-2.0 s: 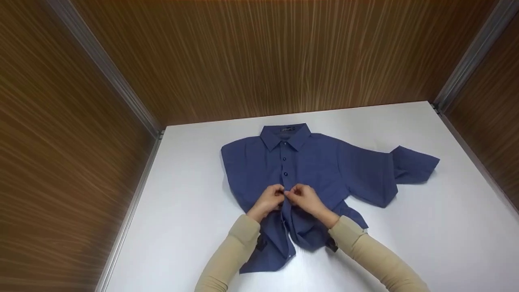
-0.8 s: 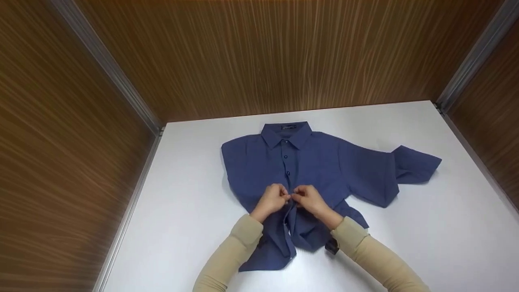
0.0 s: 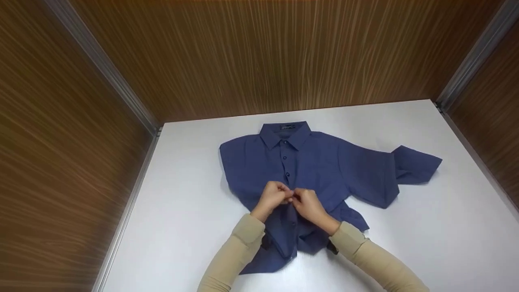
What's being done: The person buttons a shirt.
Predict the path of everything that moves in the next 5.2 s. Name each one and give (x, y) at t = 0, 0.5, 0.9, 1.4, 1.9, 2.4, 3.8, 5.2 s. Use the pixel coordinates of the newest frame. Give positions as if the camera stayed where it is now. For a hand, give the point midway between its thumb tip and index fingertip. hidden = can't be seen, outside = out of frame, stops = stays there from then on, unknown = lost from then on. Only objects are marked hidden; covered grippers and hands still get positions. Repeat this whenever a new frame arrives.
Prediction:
left hand: (295, 192) (286, 194) (286, 196) (291, 197) (291, 196) (295, 193) (291, 194) (275, 180)
right hand: (295, 195) (298, 196) (295, 194) (295, 195) (294, 194) (295, 193) (296, 195) (312, 184)

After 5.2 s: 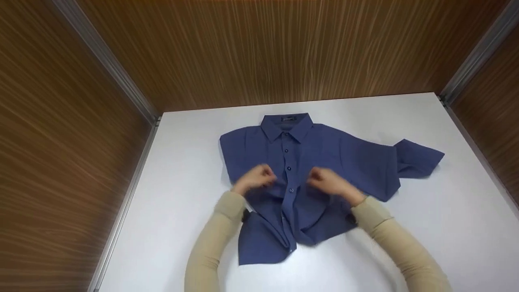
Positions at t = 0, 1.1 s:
left hand: (276, 172) (240, 150)
right hand: (313, 177) (342, 141)

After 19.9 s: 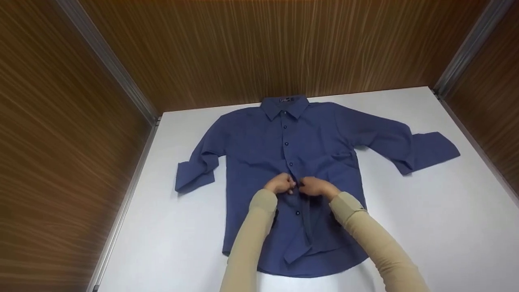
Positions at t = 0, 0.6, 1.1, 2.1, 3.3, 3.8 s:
left hand: (296, 185) (294, 187) (296, 186) (296, 187) (293, 174) (295, 171)
right hand: (303, 187) (304, 185) (305, 187) (301, 186) (298, 174) (296, 172)

